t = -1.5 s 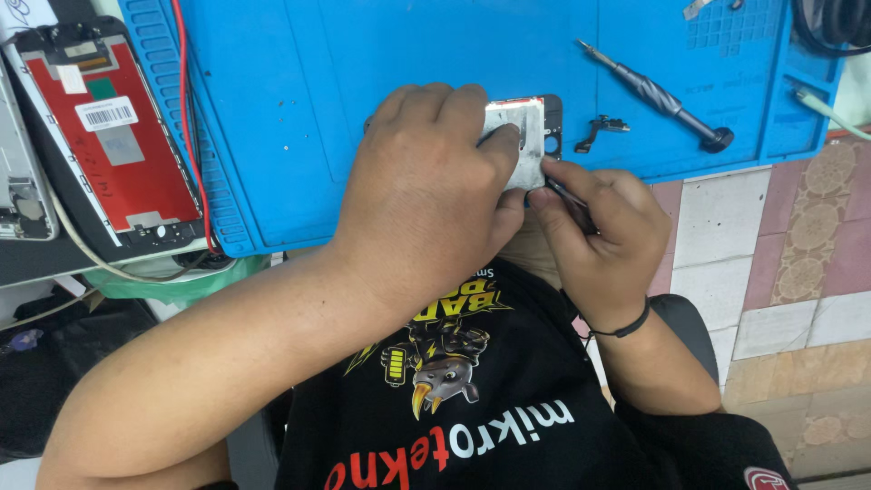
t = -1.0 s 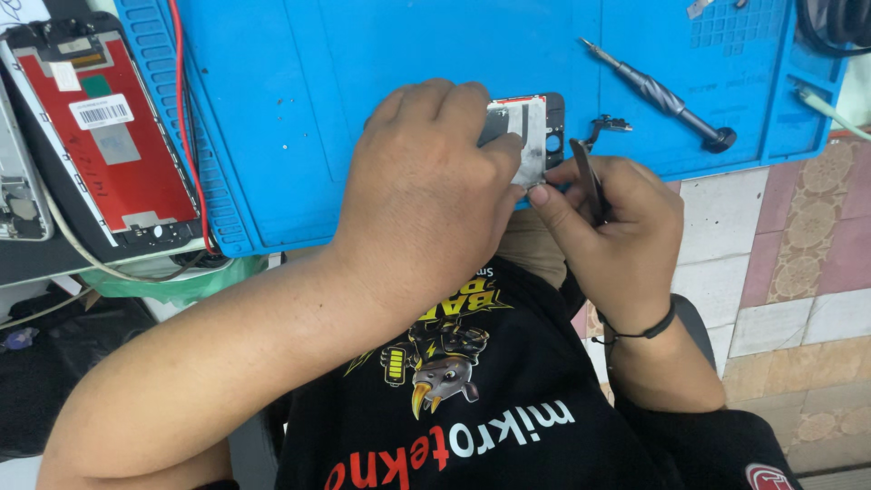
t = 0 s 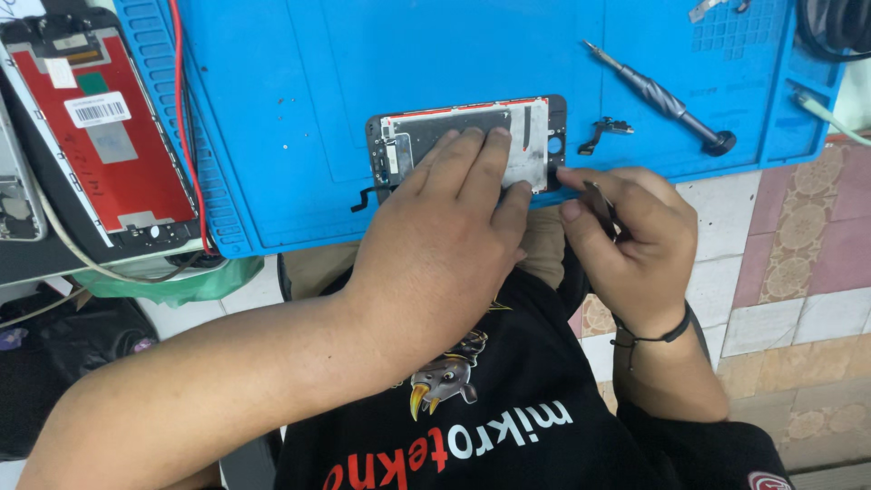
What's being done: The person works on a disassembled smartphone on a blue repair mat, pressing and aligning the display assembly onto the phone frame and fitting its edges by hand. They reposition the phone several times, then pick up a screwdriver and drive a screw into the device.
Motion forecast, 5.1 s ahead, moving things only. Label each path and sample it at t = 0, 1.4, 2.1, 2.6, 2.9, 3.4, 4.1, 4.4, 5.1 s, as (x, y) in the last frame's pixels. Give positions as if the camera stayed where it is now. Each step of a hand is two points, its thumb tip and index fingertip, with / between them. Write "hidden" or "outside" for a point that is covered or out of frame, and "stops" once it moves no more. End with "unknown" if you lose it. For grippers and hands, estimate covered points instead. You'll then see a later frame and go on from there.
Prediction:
metal tweezers: (603, 214) (648, 207) (626, 219) (617, 219) (617, 218) (619, 219) (738, 206) (675, 213) (617, 241)
grey metal display backplate: (460, 146) (515, 145) (532, 155) (532, 154) (529, 152) (533, 155) (539, 159) (534, 150) (529, 149)
left hand: (511, 259)/(515, 177) (538, 202)/(548, 155) (533, 201)/(565, 122) (539, 198)/(570, 118) (539, 198)/(571, 114) (535, 191)/(578, 120) (559, 191)/(576, 132) (558, 178)/(588, 107) (561, 172)/(575, 114)
right hand: (566, 205)/(571, 175) (605, 194)/(612, 179) (608, 221)/(563, 198) (607, 214)/(559, 187) (608, 214)/(559, 186) (611, 214)/(564, 188) (800, 221)/(722, 213) (660, 212)/(671, 202) (591, 241)/(605, 210)

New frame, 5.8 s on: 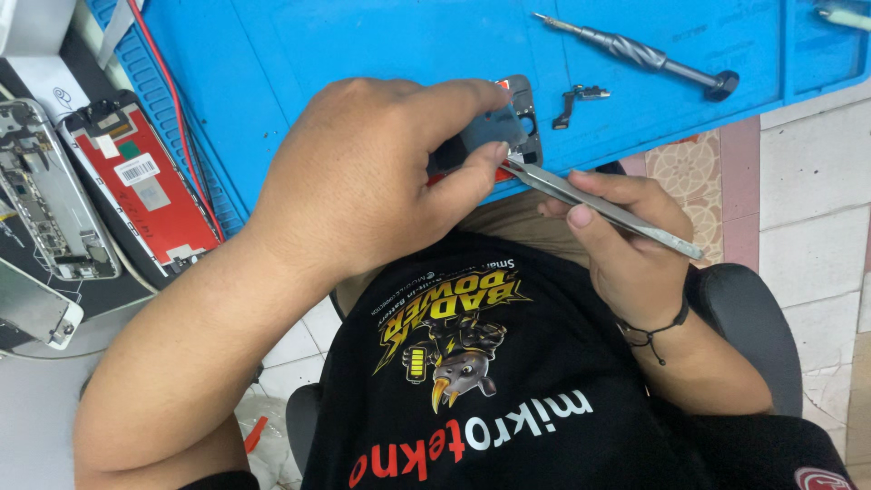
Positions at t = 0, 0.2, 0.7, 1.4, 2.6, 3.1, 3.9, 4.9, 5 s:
metal tweezers: (602, 207) (600, 208) (589, 221) (517, 278) (541, 260) (544, 259) (553, 252) (557, 249) (565, 243)
left hand: (499, 155)/(501, 103) (500, 152)/(499, 104) (502, 155)/(494, 109) (497, 158)/(492, 111) (495, 153)/(490, 110) (495, 158)/(487, 113) stops
right hand: (579, 211)/(583, 184) (574, 211)/(577, 182) (558, 217)/(565, 192) (484, 262)/(497, 233) (519, 241)/(525, 223) (523, 242)/(527, 226) (531, 244)/(522, 232) (529, 229)/(539, 198) (533, 232)/(545, 195)

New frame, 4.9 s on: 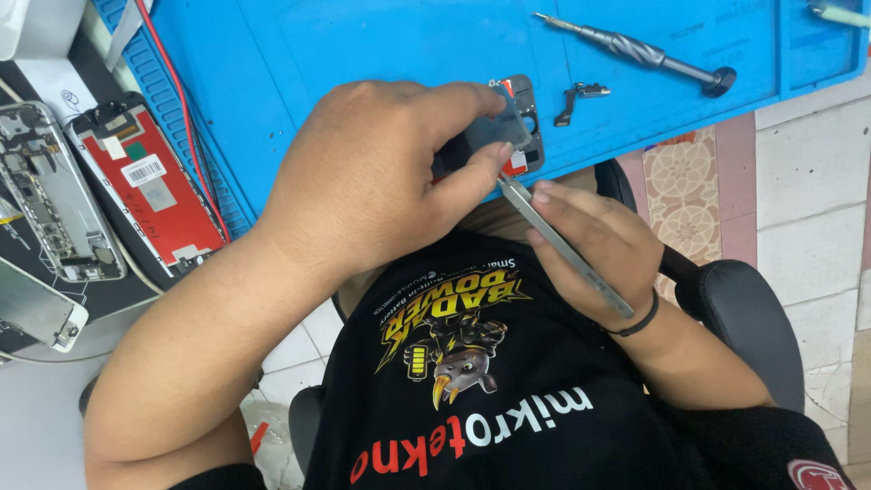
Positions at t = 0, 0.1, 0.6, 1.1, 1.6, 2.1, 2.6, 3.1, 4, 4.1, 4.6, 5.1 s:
metal tweezers: (561, 244) (569, 238) (598, 220) (634, 207) (701, 223) (584, 161) (593, 134) (596, 130) (603, 117) (600, 122) (595, 118) (593, 127)
grey metal display backplate: (467, 137) (467, 137) (466, 135) (465, 140) (481, 136) (480, 137) (471, 130) (452, 132) (409, 135) (410, 133) (422, 138) (425, 139)
small blue film tab: hidden hidden hidden (545, 122) (534, 151) (531, 148) hidden hidden (560, 136) (560, 137) (548, 137) (548, 139)
left hand: (501, 151)/(490, 112) (502, 150)/(490, 111) (502, 154)/(491, 114) (499, 155)/(488, 119) (501, 178)/(493, 130) (498, 181)/(482, 146) (487, 186)/(504, 144) (514, 164)/(505, 146) (509, 147)/(500, 51) (505, 148)/(498, 45) (519, 148)/(487, 39) (523, 143)/(493, 34)
right hand: (533, 225)/(543, 193) (537, 228)/(548, 191) (567, 213)/(578, 172) (621, 209)/(616, 180) (777, 251)/(693, 176) (532, 166)/(530, 130) (561, 137)/(559, 125) (561, 133)/(555, 118) (537, 136)/(551, 106) (535, 141)/(549, 114) (532, 145)/(558, 131) (531, 145)/(557, 131)

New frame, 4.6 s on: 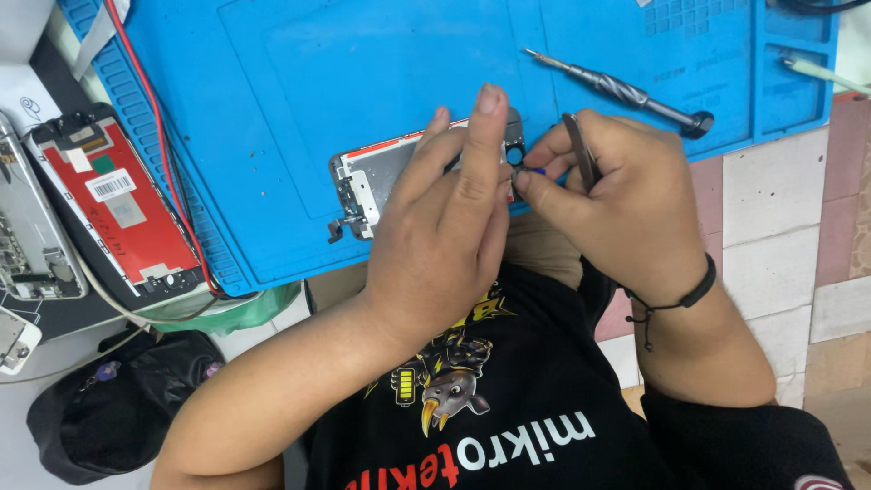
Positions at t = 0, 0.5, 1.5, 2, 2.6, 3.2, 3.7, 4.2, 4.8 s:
metal tweezers: (582, 157) (580, 165) (572, 173) (574, 172) (569, 176) (574, 179) stops
grey metal display backplate: (412, 177) (415, 178) (417, 174) (421, 175) (425, 173) (430, 172) stops
left hand: (509, 186)/(484, 91) (513, 182)/(489, 85) (504, 191)/(495, 85) (507, 191)/(495, 80) (508, 189)/(480, 63) (514, 185)/(490, 60) (515, 182)/(493, 63) (519, 182)/(497, 52) (515, 182)/(503, 54)
right hand: (520, 179)/(546, 167) (519, 179)/(545, 167) (524, 188)/(532, 168) (526, 187)/(537, 172) (526, 190)/(536, 172) (532, 186)/(531, 164) (532, 190)/(528, 166) (537, 192)/(527, 165) (539, 189)/(527, 166)

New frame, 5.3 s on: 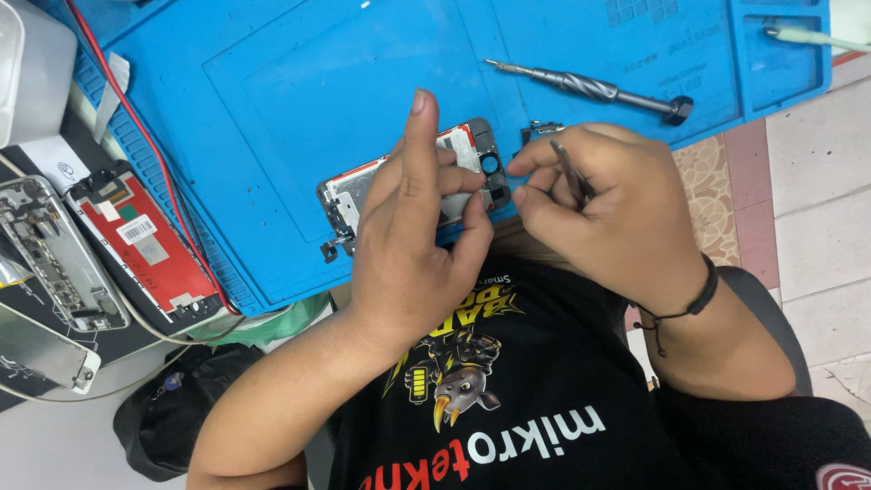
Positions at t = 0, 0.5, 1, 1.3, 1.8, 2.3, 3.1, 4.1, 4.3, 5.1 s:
metal tweezers: (573, 174) (676, 186) outside outside (789, 142) (525, 250) (521, 236) (515, 239) stops
small blue film tab: hidden (592, 193) (752, 126) (855, 84) outside hidden hidden hidden hidden hidden
left hand: (478, 200)/(412, 98) (468, 216)/(437, 124) (470, 333)/(459, 274) (438, 293)/(421, 256) (410, 271)/(389, 250) (380, 241)/(356, 228) (378, 245)/(363, 241) (391, 246)/(358, 239) stops
right hand: (520, 195)/(523, 164) (593, 207)/(608, 183) outside outside outside (481, 254)/(466, 204) (483, 240)/(481, 185) (486, 232)/(482, 185) (482, 234)/(478, 186) (481, 242)/(478, 187)

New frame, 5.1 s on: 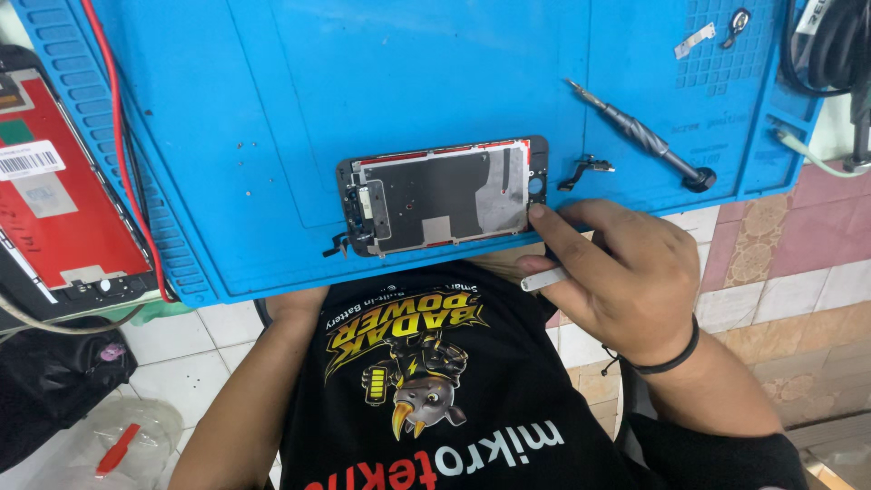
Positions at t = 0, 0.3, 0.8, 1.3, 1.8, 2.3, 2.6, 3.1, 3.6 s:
metal tweezers: (558, 275) (563, 280) (552, 271) (561, 291) (429, 212) (427, 209) (428, 227) (429, 249) (438, 278)
grey metal display backplate: (441, 197) (441, 197) (441, 197) (441, 197) (430, 207) (433, 204) (435, 212) (432, 220) hidden
black phone display with red backing: (444, 195) (444, 195) (444, 195) (444, 195) (427, 210) (427, 209) (421, 212) stops
left hand: (352, 233)/(311, 215) (348, 231)/(313, 208) (354, 231)/(319, 202) (345, 226)/(302, 200) (326, 222)/(285, 190) (325, 220)/(279, 197) (327, 222)/(268, 189) (325, 223)/(262, 191) (324, 224)/(252, 187)
right hand: (519, 267)/(536, 212) (526, 261)/(546, 207) (520, 273)/(536, 201) (519, 260)/(546, 202) (427, 282)/(395, 166) (429, 261)/(397, 178) (433, 273)/(398, 188) (439, 278)/(400, 204) (435, 293)/(406, 227)

